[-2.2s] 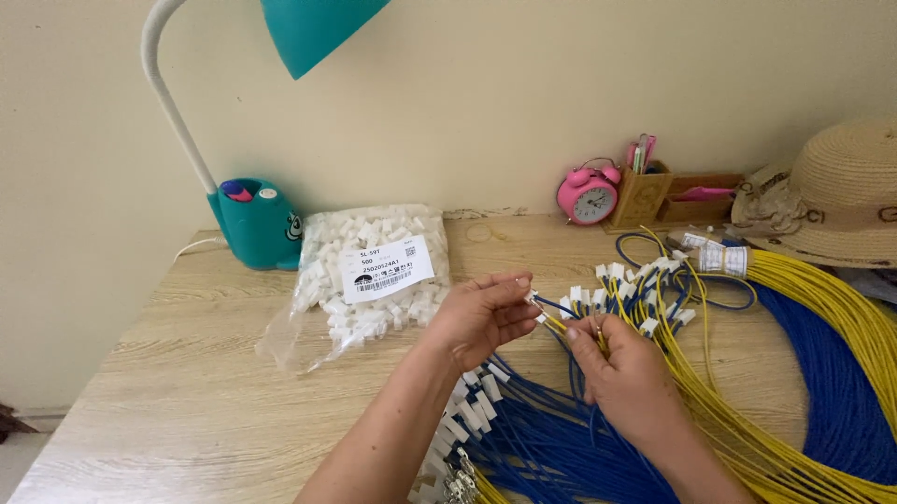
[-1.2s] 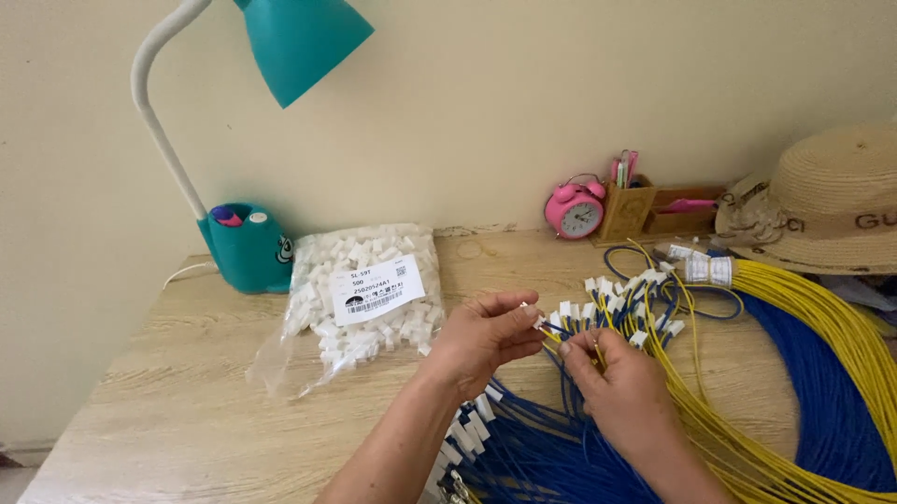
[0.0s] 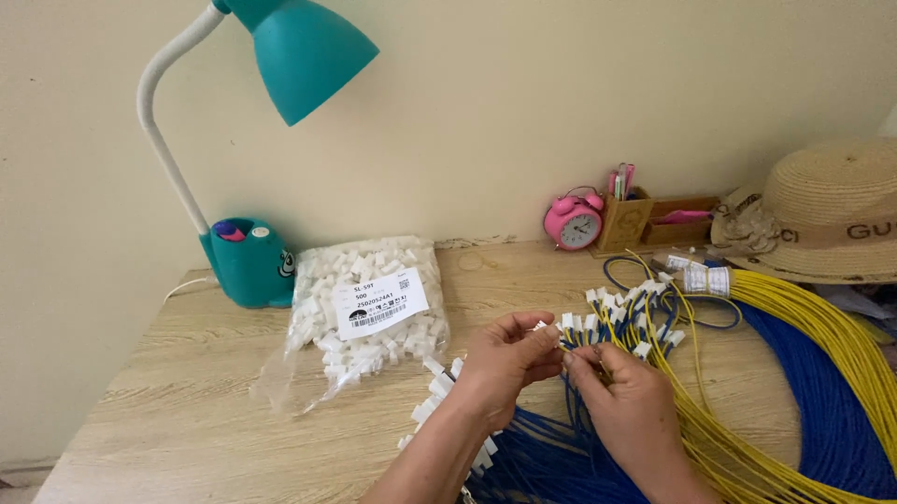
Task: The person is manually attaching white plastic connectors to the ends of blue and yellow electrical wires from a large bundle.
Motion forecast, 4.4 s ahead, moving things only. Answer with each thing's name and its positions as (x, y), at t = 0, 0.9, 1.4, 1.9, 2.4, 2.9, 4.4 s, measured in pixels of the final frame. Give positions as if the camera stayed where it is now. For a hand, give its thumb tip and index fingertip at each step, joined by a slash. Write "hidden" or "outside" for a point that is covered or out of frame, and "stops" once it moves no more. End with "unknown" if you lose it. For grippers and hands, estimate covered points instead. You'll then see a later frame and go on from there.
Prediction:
blue wire with white connector: (559, 343) (551, 362) (551, 362) hidden hidden hidden hidden
yellow wire with metal terminal: (565, 349) (554, 369) (554, 369) hidden hidden hidden hidden
yellow wire with metal terminal: (608, 375) (632, 349) (645, 341) (578, 360) (561, 360) stops
blue wire with white connector: hidden (500, 397) (495, 397) (533, 371) (545, 362) (550, 369) (561, 353)
left hand: (555, 329)/(549, 322) (485, 345)/(487, 331) (462, 363)/(477, 358) (520, 334)/(516, 321) (516, 318)/(528, 324) (522, 322)/(535, 329) (548, 328)/(550, 334)
right hand: (571, 361)/(572, 366) (611, 354)/(611, 355) (632, 341)/(638, 350) (576, 360)/(582, 361) (566, 366)/(563, 367) (568, 371)/(567, 377) (568, 369)/(567, 375)

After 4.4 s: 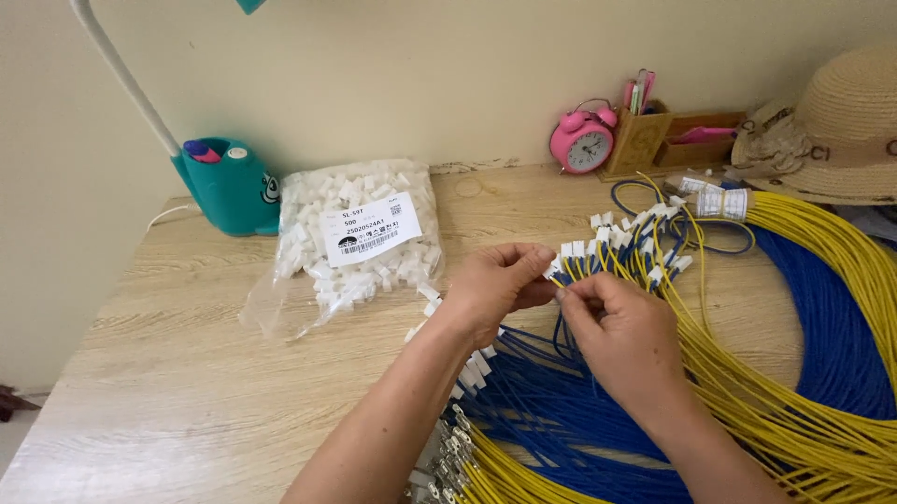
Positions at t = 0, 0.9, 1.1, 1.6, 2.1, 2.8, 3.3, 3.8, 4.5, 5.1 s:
blue wire with white connector: hidden hidden hidden (534, 339) (520, 337) (543, 314) (539, 319) (541, 317) (547, 310) (550, 308)
yellow wire with metal terminal: hidden hidden hidden hidden hidden hidden (488, 453) (496, 418) (558, 299) (561, 300)
yellow wire with metal terminal: hidden hidden hidden hidden hidden hidden (492, 458) (500, 424) (564, 298) (600, 284)
left hand: (550, 251)/(551, 258) (561, 256)/(556, 251) (530, 298)/(528, 273) (504, 337)/(513, 334) (478, 313)/(502, 298) (520, 279)/(528, 268) (520, 275)/(527, 280) (521, 275)/(530, 280) (536, 275)/(542, 274) (526, 278)/(533, 273)
right hand: (570, 292)/(568, 299) (575, 289)/(576, 293) (605, 279)/(622, 275) (589, 284)/(591, 276) (544, 347)/(548, 347) (559, 324)/(562, 328) (500, 469)/(513, 466) (511, 444)/(526, 455) (568, 308)/(562, 326) (579, 302)/(588, 323)

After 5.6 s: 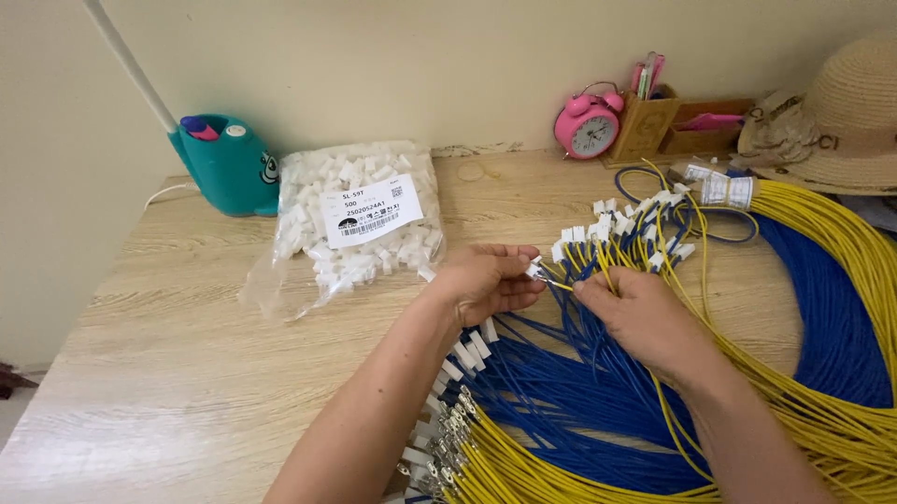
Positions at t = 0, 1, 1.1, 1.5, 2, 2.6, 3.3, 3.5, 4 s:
yellow wire with metal terminal: (607, 277) (596, 281) (591, 280) (593, 281) (587, 280) (543, 297) (572, 277) (575, 273) (576, 265)
blue wire with white connector: hidden hidden hidden hidden hidden hidden (504, 285) (503, 285) (522, 264)
left hand: (529, 261)/(537, 255) (534, 259)/(538, 251) (534, 258)/(537, 252) (539, 259)/(542, 250) (541, 259)/(543, 252) (523, 258)/(529, 245) (471, 268)/(487, 248) (478, 265)/(491, 256) (497, 237)/(498, 223)
right hand: (583, 282)/(588, 305) (568, 287)/(573, 299) (567, 285)/(571, 294) (567, 280)/(569, 290) (562, 281)/(567, 295) (536, 308)/(525, 318) (566, 276)/(559, 278) (563, 280)/(561, 280) (565, 274)/(569, 264)

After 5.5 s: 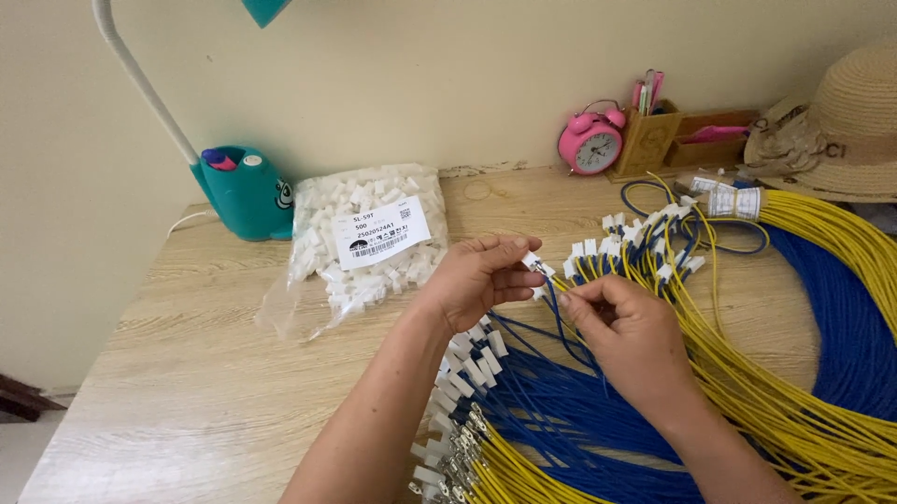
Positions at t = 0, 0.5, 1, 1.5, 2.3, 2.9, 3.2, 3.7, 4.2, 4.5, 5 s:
blue wire with white connector: (552, 294) (555, 295) (558, 296) (558, 294) (566, 299) (567, 297) (573, 298) (575, 296) (580, 283) (566, 290) (566, 290)
left hand: (527, 243)/(539, 245) (532, 242)/(540, 244) (540, 245)/(543, 239) (538, 242)/(540, 241) (547, 251)/(553, 246) (550, 253)/(553, 246) (559, 257)/(561, 249) (564, 256)/(564, 250) (570, 262)/(568, 255) (506, 245)/(511, 218) (489, 287)/(484, 280)
right hand: (571, 297)/(569, 301) (572, 293)/(571, 301) (572, 295)/(577, 304) (581, 286)/(575, 297) (583, 282)/(585, 306) (583, 286)/(581, 291) (585, 288)/(586, 294) (587, 288)/(590, 297) (589, 287)/(591, 297) (596, 282)/(600, 273) (576, 299)/(567, 284)

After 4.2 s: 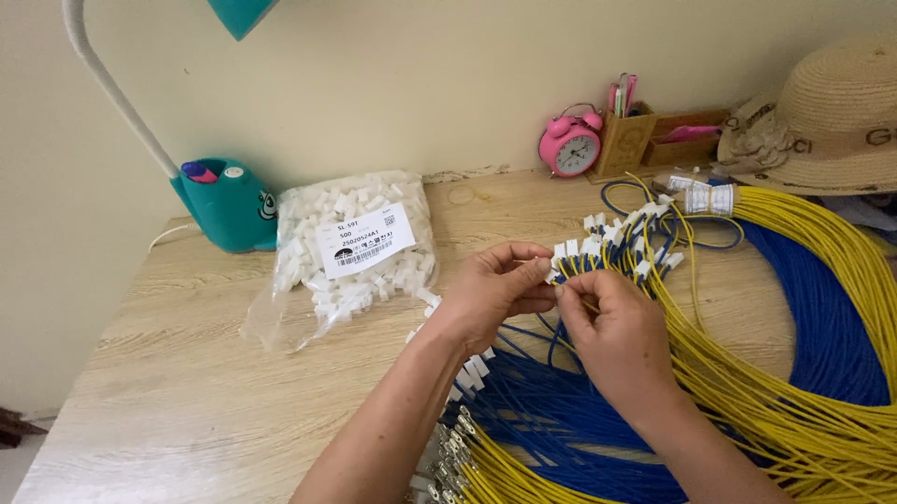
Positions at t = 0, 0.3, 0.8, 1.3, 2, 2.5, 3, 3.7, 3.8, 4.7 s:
blue wire with white connector: hidden (502, 323) (495, 321) (493, 322) (503, 296) (506, 299) (519, 285) (521, 292) (519, 284) (528, 266)
yellow wire with metal terminal: hidden hidden hidden hidden (494, 447) (552, 331) (537, 242) (533, 252) (532, 250) (532, 279)
yellow wire with metal terminal: hidden hidden hidden hidden (493, 454) (555, 333) (568, 243) (563, 251) (564, 250) (575, 269)
left hand: (550, 262)/(549, 255) (488, 247)/(492, 221) (474, 289)/(469, 282) (440, 296)/(468, 286) (488, 259)/(499, 260) (495, 252)/(504, 251) (499, 242)/(509, 234) (507, 242)/(510, 247) (502, 238)/(508, 242) (499, 240)/(505, 245)
right hand: (569, 285)/(571, 295) (577, 280)/(581, 271) (558, 298)/(548, 283) (514, 401)/(518, 400) (502, 470)/(523, 470) (549, 344)/(559, 366) (544, 253)/(545, 261) (543, 260)/(546, 263) (542, 258)/(545, 262) (539, 291)/(548, 295)

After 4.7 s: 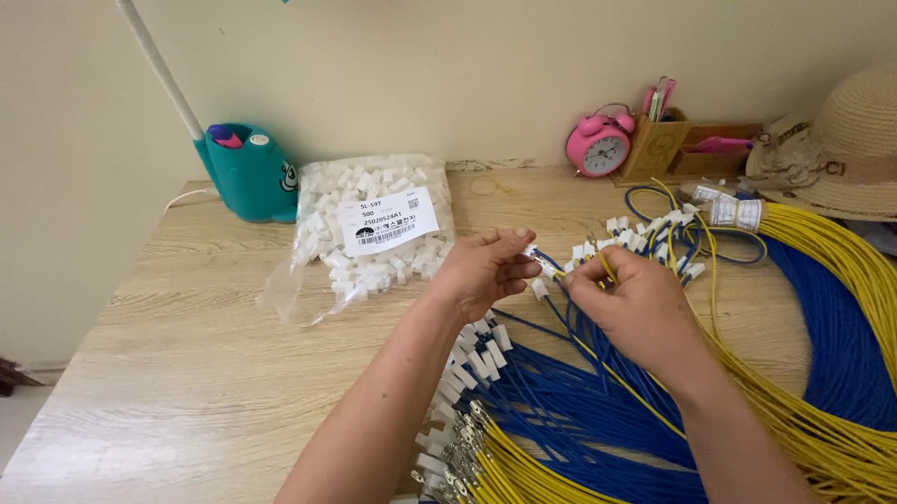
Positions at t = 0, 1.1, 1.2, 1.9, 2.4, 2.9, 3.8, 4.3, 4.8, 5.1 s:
blue wire with white connector: (552, 262) (554, 261) (554, 261) (556, 264) (560, 262) (565, 261) (564, 287) (564, 287) hidden hidden
yellow wire with metal terminal: (608, 267) (616, 264) (614, 264) (607, 270) (608, 270) (599, 274) (624, 262) (567, 265) (557, 293) (562, 294)
blue wire with white connector: hidden hidden hidden hidden hidden hidden (515, 319) (538, 327) (531, 309) (540, 296)
left hand: (529, 233)/(532, 238) (532, 234)/(539, 240) (530, 234)/(539, 240) (537, 233)/(540, 241) (536, 237)/(546, 225) (547, 240)/(553, 230) (502, 262)/(505, 244) (508, 322)/(512, 316) (512, 289)/(510, 286) (529, 287)/(524, 284)
right hand: (570, 286)/(577, 292) (581, 270)/(579, 278) (580, 274)/(578, 281) (574, 274)/(578, 282) (579, 266)/(582, 272) (573, 264)/(579, 274) (612, 270)/(617, 271) (569, 273)/(556, 258) (545, 311)/(542, 298) (546, 304)/(543, 300)

